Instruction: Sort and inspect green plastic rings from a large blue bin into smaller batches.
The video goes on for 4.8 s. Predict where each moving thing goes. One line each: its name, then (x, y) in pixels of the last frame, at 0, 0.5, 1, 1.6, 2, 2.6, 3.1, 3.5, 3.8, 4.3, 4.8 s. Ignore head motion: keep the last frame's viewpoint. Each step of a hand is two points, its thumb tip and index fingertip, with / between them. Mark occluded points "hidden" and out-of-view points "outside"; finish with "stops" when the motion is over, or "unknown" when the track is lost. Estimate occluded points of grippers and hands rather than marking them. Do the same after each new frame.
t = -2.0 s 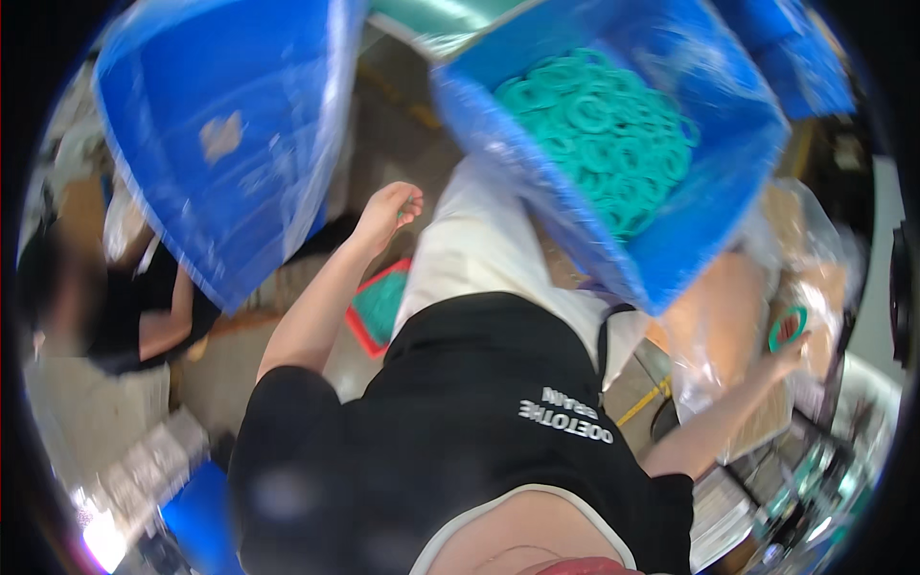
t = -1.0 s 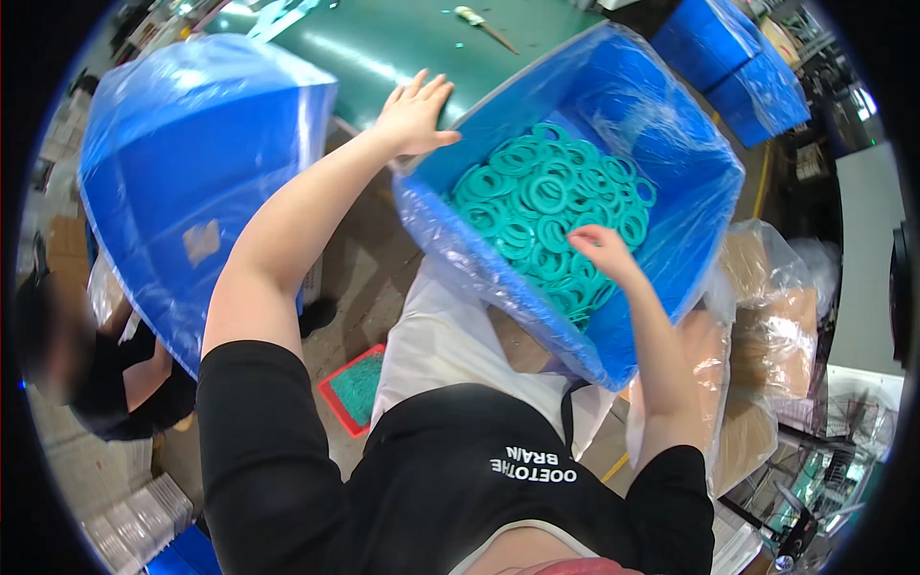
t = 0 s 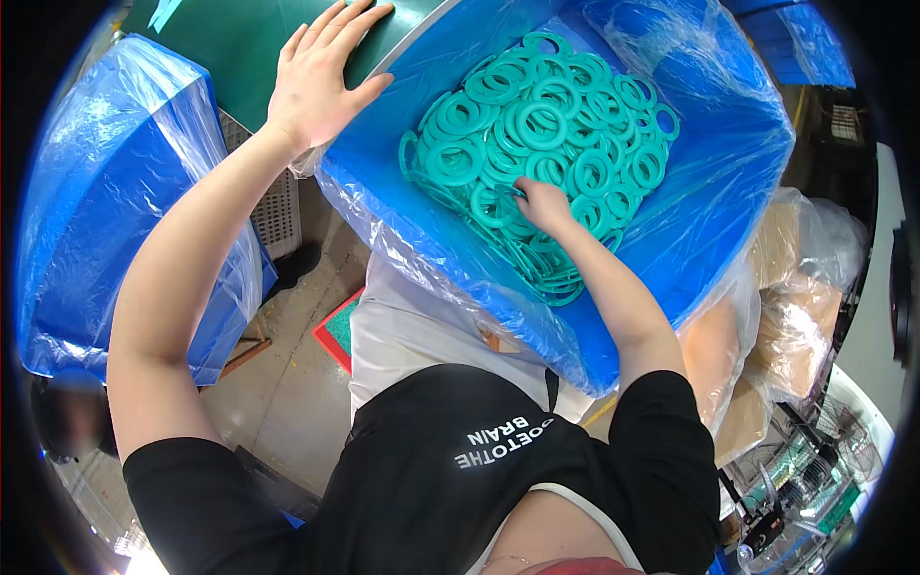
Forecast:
bunch of green plastic rings: hidden hidden (559, 235) (556, 225) (647, 255) (568, 331) (579, 377) (612, 407) (606, 423) (586, 403) (640, 441)
green plastic ring: hidden hidden hidden hidden hidden hidden hidden (563, 341) (536, 376) (555, 357) (674, 366)
right hand: (521, 197)/(524, 187) (525, 262)/(543, 237) (528, 261)/(548, 236) (576, 240)/(593, 214) (656, 277)/(656, 250) (564, 311)/(570, 294) (571, 353)/(570, 323) (609, 373)/(602, 372) (592, 398)/(583, 378) (579, 374)/(583, 355) (663, 414)/(660, 409)

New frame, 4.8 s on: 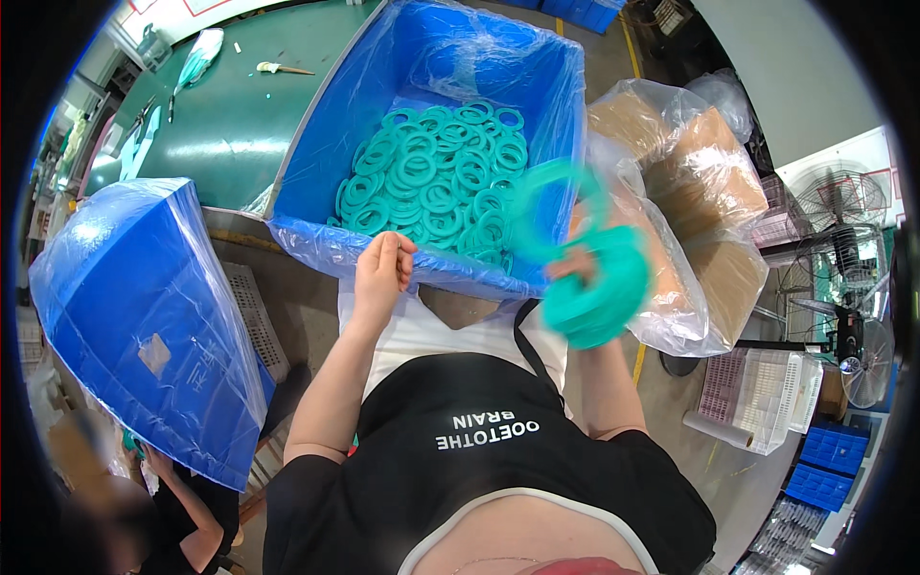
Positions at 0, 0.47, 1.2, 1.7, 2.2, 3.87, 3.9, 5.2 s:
bunch of green plastic rings: (597, 290) (565, 284) (548, 299) (536, 312) (540, 327) (566, 300) (565, 301) (545, 324)
green plastic ring: hidden hidden (467, 250) (473, 273) (472, 288) hidden hidden hidden
green plastic ring: hidden hidden hidden hidden hidden (487, 291) (488, 291) (496, 257)
left hand: (397, 239)/(410, 255) (456, 267)/(467, 269) (450, 258)/(447, 266) (452, 262)/(461, 276) (449, 260)/(459, 288) (459, 261)/(457, 271) (460, 265)/(457, 273) (480, 295)/(489, 281)
right hand: (590, 253)/(584, 251) (539, 258)/(514, 250) (514, 276)/(495, 271) (498, 281)/(503, 288) (497, 302)/(502, 303) (531, 276)/(511, 279) (529, 278)/(513, 279) (513, 285)/(515, 279)

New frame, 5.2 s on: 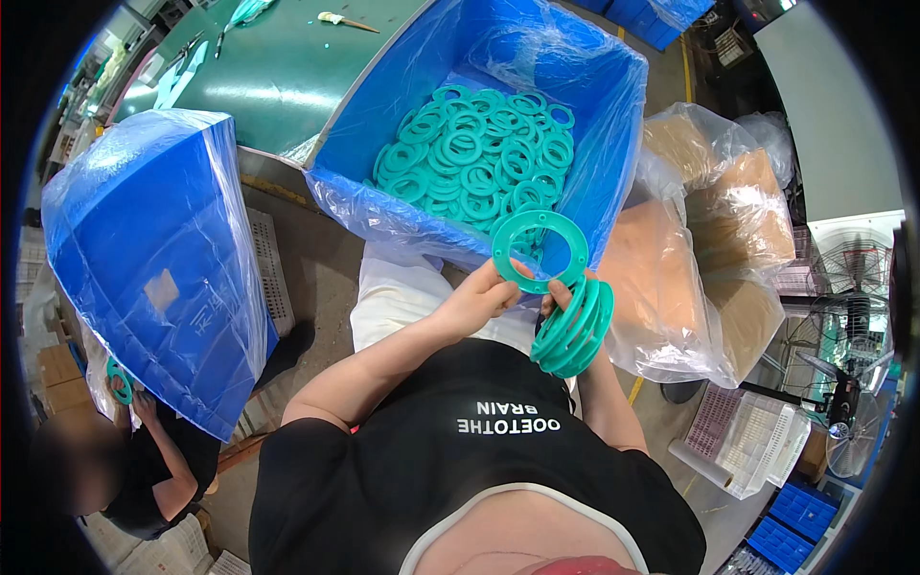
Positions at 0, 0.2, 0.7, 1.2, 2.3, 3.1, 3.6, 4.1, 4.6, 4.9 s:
bunch of green plastic rings: (574, 328) (632, 316) (581, 310) (600, 323) (575, 335) (632, 304) (585, 308) (592, 318) (582, 323) (581, 322)
green plastic ring: (539, 252) (610, 233) hidden hidden hidden hidden hidden hidden hidden hidden
green plastic ring: hidden hidden hidden (532, 255) (517, 304) (719, 185) hidden hidden hidden hidden
green plastic ring: hidden hidden hidden hidden hidden hidden (540, 283) (522, 287) (539, 251) (539, 251)
left hand: (516, 286)/(527, 275) (521, 292)/(538, 288) (528, 283)/(532, 271) (503, 258)/(499, 266) (511, 282)/(516, 294) (500, 261)/(511, 267) (523, 273)/(532, 284) (508, 260)/(513, 270) (521, 282)/(536, 279) (512, 271)/(528, 282)
right hand: (550, 283)/(552, 277) (624, 278)/(616, 272) (550, 284)/(539, 280) (574, 278)/(554, 275) (540, 296)/(540, 295) (619, 264)/(610, 248) (562, 269)/(561, 253) (566, 270)/(558, 266) (563, 265)/(556, 277) (561, 268)/(552, 276)

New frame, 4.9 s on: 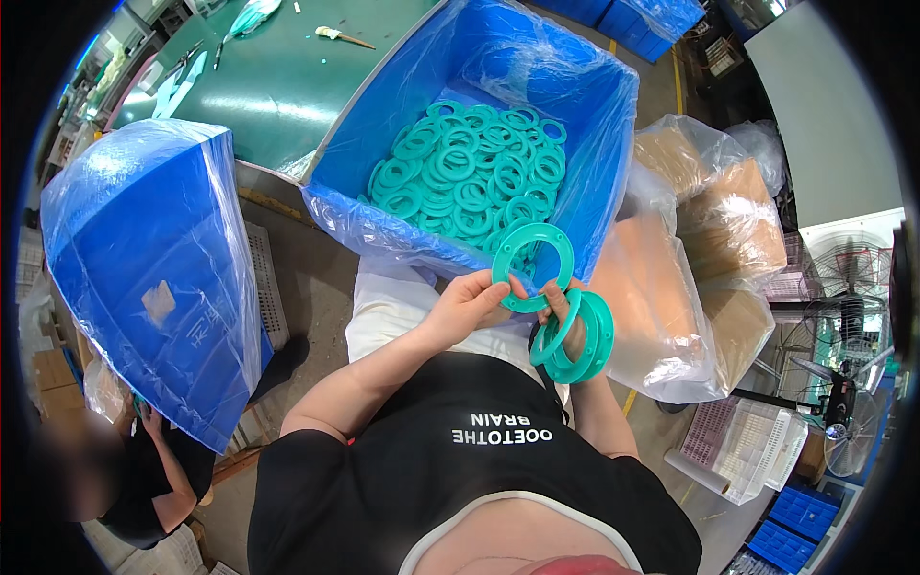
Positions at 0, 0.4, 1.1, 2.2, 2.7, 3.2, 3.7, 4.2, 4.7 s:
bunch of green plastic rings: (574, 336) (558, 342) (602, 326) (575, 355) (580, 352) (631, 346) (725, 265) (648, 231) (719, 251)
green plastic ring: hidden hidden hidden (500, 345) (506, 351) (556, 334) hidden hidden hidden
left hand: (505, 287)/(521, 297) (491, 267)/(499, 266) (498, 282)/(505, 290) (523, 313)/(510, 322) (520, 323)/(511, 315) (508, 274)/(508, 288) (497, 283)/(495, 301) (490, 272)/(486, 291) (500, 276)/(500, 291)
right hand: (553, 283)/(545, 292) (537, 292)/(538, 293) (594, 274)/(580, 272) (518, 332)/(520, 333) (524, 337)/(531, 344) (595, 320)/(585, 329) (716, 220)/(703, 213) (643, 220)/(649, 218) (722, 230)/(719, 227)

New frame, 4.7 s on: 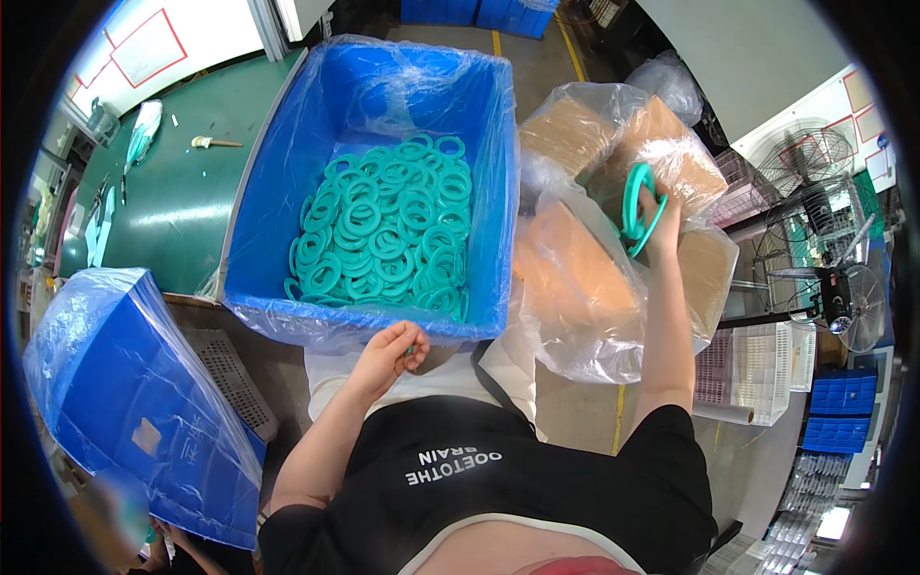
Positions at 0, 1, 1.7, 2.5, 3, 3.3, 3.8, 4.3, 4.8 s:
bunch of green plastic rings: (641, 210) (500, 369) (618, 327) (475, 358) (472, 377) (475, 381) (485, 342) (483, 358) (467, 364)
green plastic ring: hidden (429, 366) (625, 244) hidden hidden hidden hidden hidden hidden
green plastic ring: hidden hidden hidden (456, 341) (449, 350) (446, 351) (465, 296) (480, 302) (444, 313)
left hand: (414, 325)/(418, 339) (407, 329)/(422, 344) (376, 313)/(384, 319) (416, 336)/(430, 356) (426, 356)/(433, 366) (423, 358)/(437, 356) (395, 331)/(412, 329) (447, 351)/(459, 373) (449, 357)/(454, 368)
right hand: (637, 187)/(634, 185) (448, 344)/(459, 358) (604, 273)/(580, 272) (464, 332)/(474, 326) (456, 354)/(467, 344) (456, 358)/(464, 347) (468, 306)/(473, 309) (481, 319)/(488, 321) (456, 327)/(466, 327)

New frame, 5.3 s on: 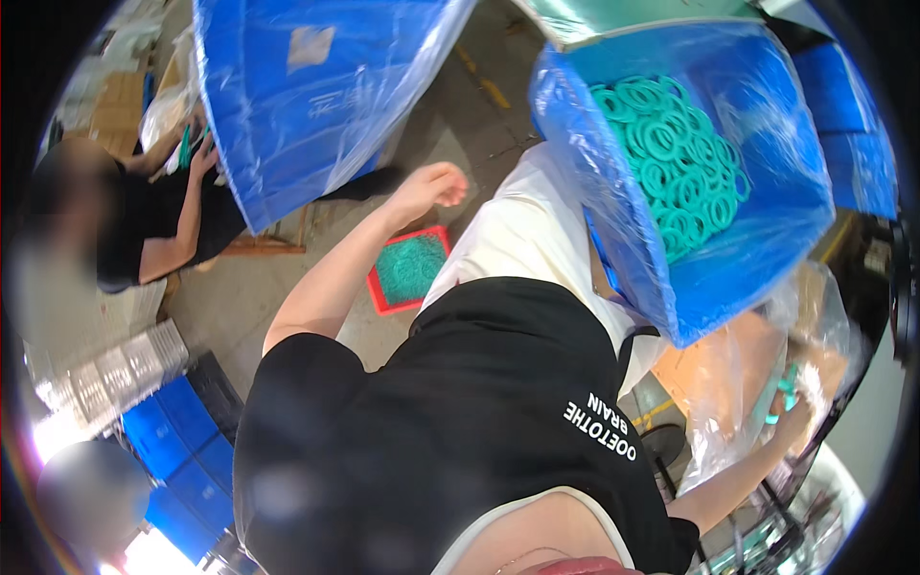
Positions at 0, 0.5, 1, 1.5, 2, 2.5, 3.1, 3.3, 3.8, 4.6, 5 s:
bunch of green plastic rings: hidden hidden hidden hidden hidden hidden hidden hidden (629, 259) (630, 262) (647, 249)
left hand: (459, 181)/(463, 192) (384, 233)/(385, 233) (617, 45)/(633, 11) (615, 25)/(654, 3) unknown
right hand: (791, 398)/(805, 393) (776, 303)/(786, 285) (692, 228)/(696, 216) (638, 267)/(651, 235) (642, 252)/(642, 240) (641, 248)/(641, 229) (627, 244)/(627, 234) (631, 235)/(628, 222) (630, 254)/(639, 238) (632, 246)/(632, 239) (653, 229)/(647, 225)

